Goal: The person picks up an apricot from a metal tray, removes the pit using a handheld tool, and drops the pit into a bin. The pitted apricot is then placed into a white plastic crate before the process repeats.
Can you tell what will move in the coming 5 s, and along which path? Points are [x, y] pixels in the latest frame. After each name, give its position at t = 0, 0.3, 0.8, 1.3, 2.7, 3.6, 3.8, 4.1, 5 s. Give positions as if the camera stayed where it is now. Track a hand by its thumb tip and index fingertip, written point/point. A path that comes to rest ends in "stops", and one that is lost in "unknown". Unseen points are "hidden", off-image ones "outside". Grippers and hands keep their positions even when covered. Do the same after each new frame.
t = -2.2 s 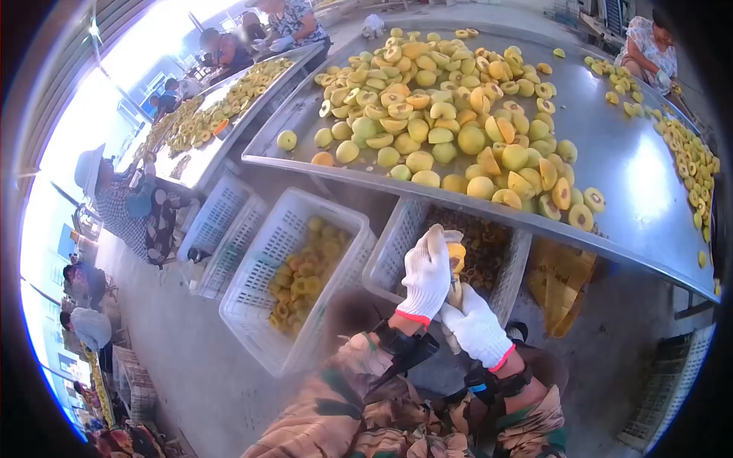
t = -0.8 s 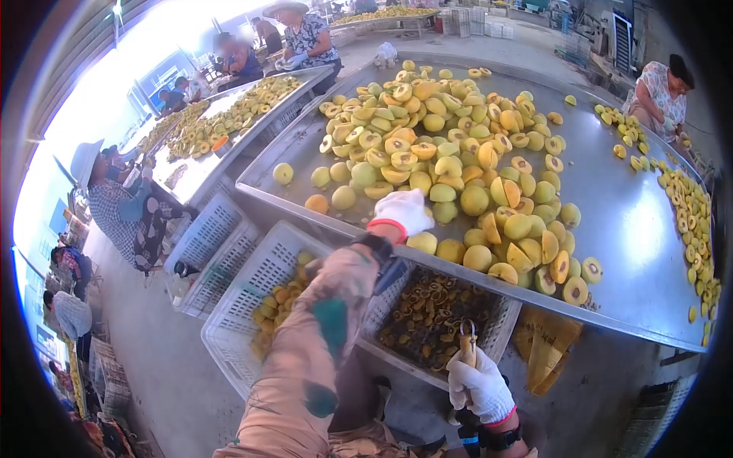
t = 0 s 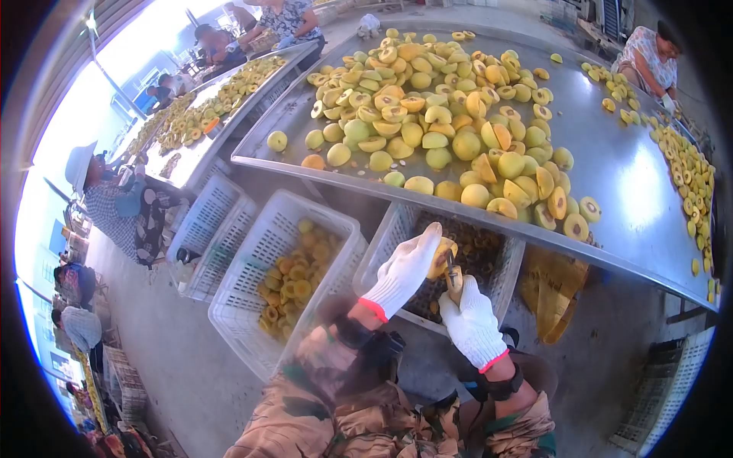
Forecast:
wooden-handled pitting tool: [454, 283] [449, 287] [439, 294] [437, 295] [492, 279] [463, 282] [461, 282] [459, 286] [457, 289]
pale yellow apricot half: [419, 185] [419, 185] [419, 185] [419, 185] [426, 171] [448, 257] [448, 259] [444, 263] [443, 265]
left hand: [432, 227]/[438, 247] [437, 234]/[436, 261] [417, 236]/[436, 251] [423, 227]/[448, 253] [427, 156]/[422, 159] [437, 230]/[458, 238] [441, 236]/[454, 244] [434, 236]/[450, 250] [440, 241]/[444, 247]
right hand: [445, 299]/[457, 291] [445, 303]/[456, 296] [432, 310]/[441, 304] [423, 316]/[429, 314] [479, 304]/[480, 304] [452, 300]/[460, 292] [453, 300]/[465, 291] [454, 304]/[465, 295] [448, 306]/[459, 301]

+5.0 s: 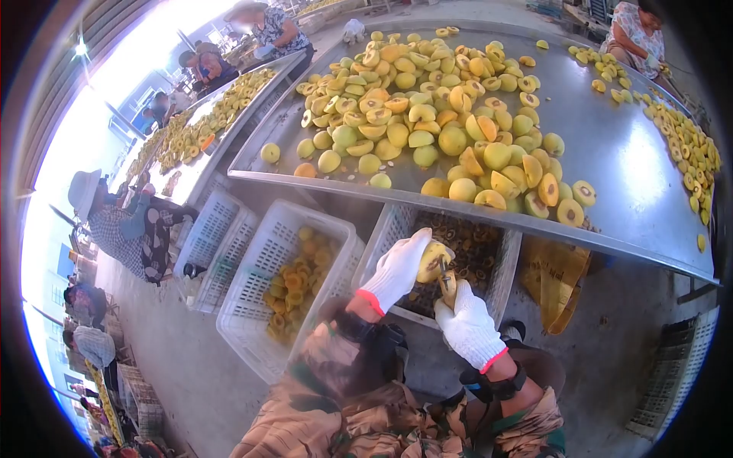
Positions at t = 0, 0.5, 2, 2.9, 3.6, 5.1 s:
wooden-handled pitting tool: [448, 284] [448, 285] [446, 290] [432, 290] [451, 275] [443, 267]
small greenish apricot half: [380, 181] [380, 181] [380, 181] [380, 181] hidden [417, 247]
left hand: [426, 237]/[433, 243] [426, 234]/[435, 252] [428, 223]/[448, 242] [426, 222]/[457, 249] [386, 176]/[366, 165] [405, 225]/[431, 231]
right hand: [439, 301]/[451, 296] [437, 304]/[452, 296] [438, 306]/[443, 295] [425, 314]/[431, 316] [442, 297]/[449, 302] [433, 286]/[436, 286]

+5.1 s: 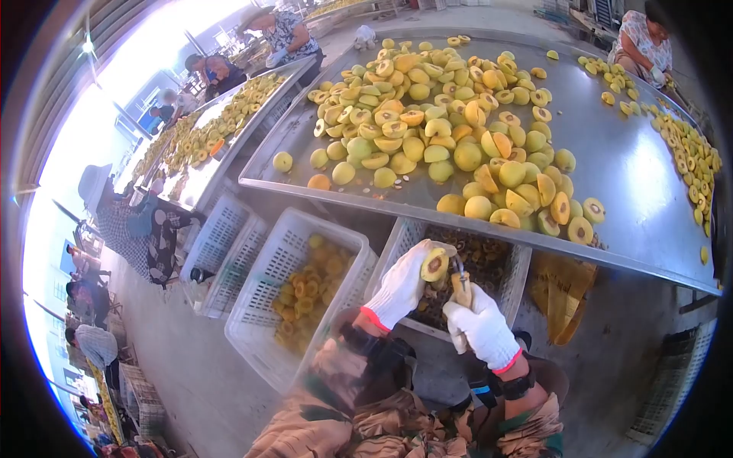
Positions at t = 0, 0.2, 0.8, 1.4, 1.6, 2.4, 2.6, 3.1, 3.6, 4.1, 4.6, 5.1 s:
wooden-handled pitting tool: [460, 286] [454, 291] [459, 295] [456, 302] [424, 317] [430, 302] [425, 315] [523, 229] [508, 285] [518, 281] [494, 281] [470, 281]
small greenish apricot half: [434, 264] [446, 265] [450, 269] [458, 265] [440, 269] [320, 277] [298, 277] hidden hidden hidden hidden hidden
left hand: [423, 243]/[448, 249] [435, 246]/[454, 254] [444, 245]/[455, 256] [444, 256]/[454, 265] [415, 246]/[436, 269] [354, 242]/[386, 257] [271, 264]/[297, 268] [261, 301]/[258, 305] [303, 184]/[313, 190] [388, 137]/[376, 136] unknown
right hand: [451, 305]/[453, 304] [443, 307]/[452, 301] [446, 313]/[446, 310] [441, 314]/[441, 310] [407, 336]/[406, 315] [434, 309]/[437, 317] [425, 323]/[426, 334] [434, 313]/[429, 324] [495, 291]/[483, 292] [499, 301]/[495, 287] unknown

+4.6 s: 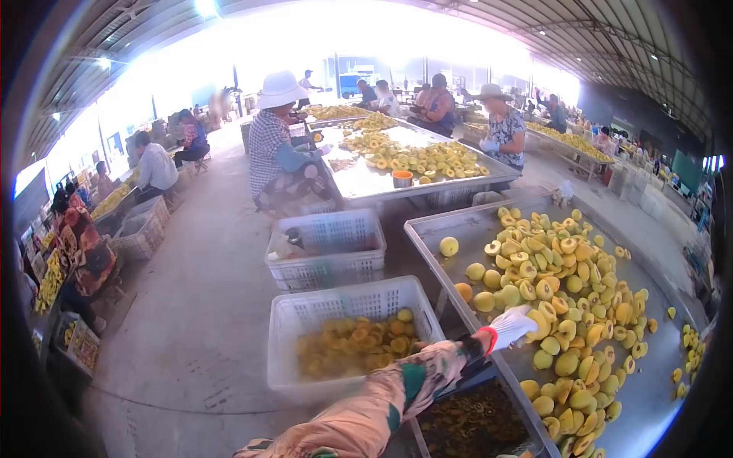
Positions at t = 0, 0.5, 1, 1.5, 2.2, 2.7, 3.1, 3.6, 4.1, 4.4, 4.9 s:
wooden-handled pitting tool: outside [512, 450] [520, 449] [500, 430] [490, 431] [483, 437] [494, 435] [492, 437] [485, 437] [479, 441] [485, 448]
yellow apricot half: hidden [489, 401] [501, 391] [505, 399] [504, 407] [501, 413] [504, 414] [505, 413] [502, 416] [497, 419] [503, 421]

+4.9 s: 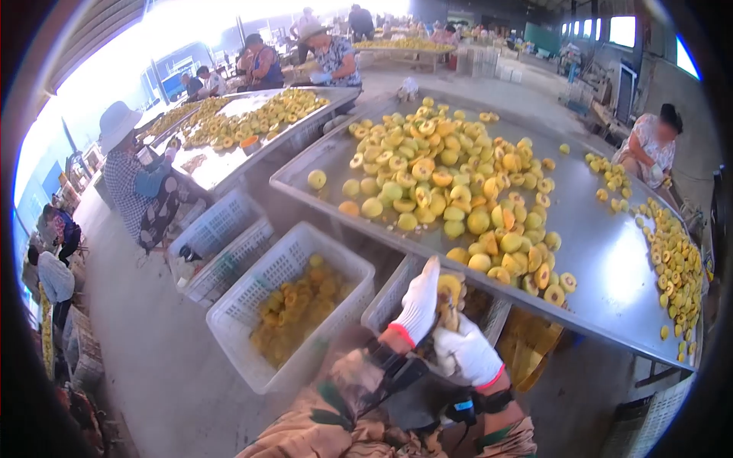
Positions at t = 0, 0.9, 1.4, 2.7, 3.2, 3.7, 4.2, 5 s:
wooden-handled pitting tool: [449, 318] [449, 323] [452, 323] [547, 272] [489, 307] [465, 310] [455, 322] [453, 333]
large golden apricot half: hidden hidden hidden [543, 245] [454, 285] [456, 284] [457, 290] [448, 306]
left hand: [431, 260]/[457, 279] [436, 265]/[447, 289] [428, 269]/[446, 288] [424, 263]/[437, 268] [437, 260]/[459, 263] [449, 269]/[460, 265] [451, 274]/[455, 273] [436, 269]/[459, 288]
right hand: [439, 335]/[438, 331] [436, 342]/[440, 339] [443, 344]/[445, 349] [546, 246]/[545, 249] [484, 310]/[479, 310] [451, 324]/[454, 325] [443, 333]/[452, 331] [440, 344]/[443, 344]

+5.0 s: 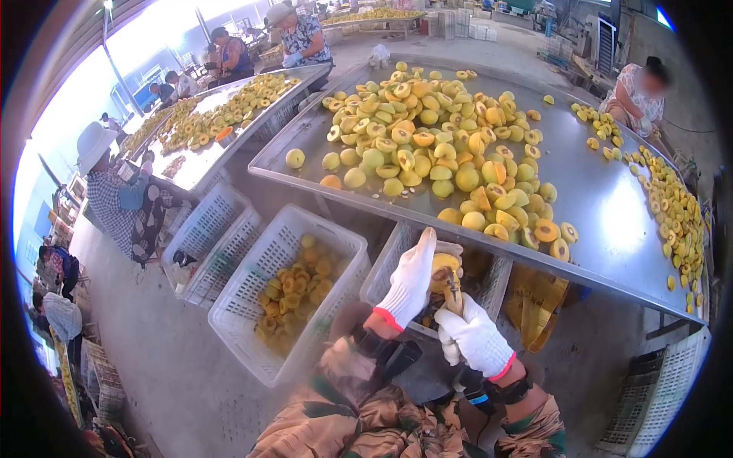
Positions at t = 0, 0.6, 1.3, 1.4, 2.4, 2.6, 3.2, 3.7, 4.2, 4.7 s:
wooden-handled pitting tool: [454, 300] [450, 300] [460, 296] [470, 294] [493, 270] [482, 273] [468, 290] [461, 295] [460, 297] [458, 303]
large golden apricot half: [444, 271] [449, 272] [420, 270] [376, 265] hidden hidden hidden hidden hidden hidden
orange apricot half: hidden hidden hidden hidden [462, 214] [465, 247] [463, 261] [459, 268] stops
left hand: [426, 233]/[454, 251] [430, 235]/[457, 255] [397, 243]/[419, 259] [359, 243]/[376, 256] [457, 221]/[464, 201] [461, 236]/[468, 230] [444, 233]/[465, 244] [437, 240]/[463, 249] [436, 241]/[459, 252] [439, 243]/[459, 256]
right hand: [441, 313]/[444, 313] [438, 314]/[441, 312] [458, 317]/[452, 321] [465, 314]/[461, 317] [479, 287]/[481, 288] [468, 287]/[471, 288] [457, 300]/[467, 295] [451, 304]/[468, 290] [449, 309]/[463, 298] [448, 313]/[453, 305]

